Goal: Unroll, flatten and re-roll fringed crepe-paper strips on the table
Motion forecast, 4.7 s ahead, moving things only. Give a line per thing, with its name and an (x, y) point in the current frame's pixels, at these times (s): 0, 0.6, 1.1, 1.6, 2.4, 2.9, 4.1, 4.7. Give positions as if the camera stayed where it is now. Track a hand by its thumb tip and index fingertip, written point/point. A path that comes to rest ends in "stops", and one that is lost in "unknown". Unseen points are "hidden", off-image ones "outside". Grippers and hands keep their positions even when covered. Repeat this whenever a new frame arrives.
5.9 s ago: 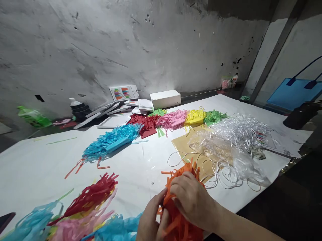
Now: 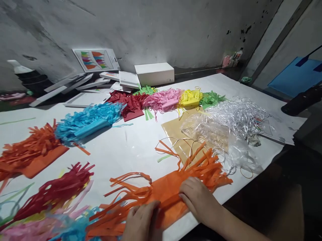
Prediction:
single orange fringed crepe-paper strip: (167, 197) (167, 190) (167, 191) (166, 199) (166, 196) (167, 200) (169, 199) (168, 196)
left hand: (153, 211)/(159, 202) (153, 183)/(153, 193) (156, 193)/(160, 186) (155, 209)/(159, 205) (158, 196)/(162, 194) (154, 208)/(161, 206) (158, 201)/(162, 201) (161, 194)/(165, 202)
right hand: (182, 193)/(181, 197) (179, 175)/(177, 176) (173, 190)/(171, 192) (178, 194)/(179, 197) (171, 195)/(171, 199) (179, 195)/(178, 199) (182, 193)/(180, 198) (174, 197)/(172, 199)

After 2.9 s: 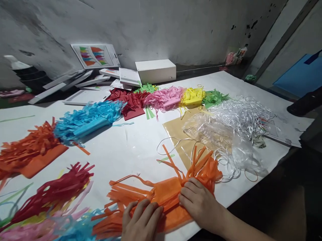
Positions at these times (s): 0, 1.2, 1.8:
left hand: (156, 211)/(163, 209) (159, 204)/(164, 203) (163, 197)/(167, 205)

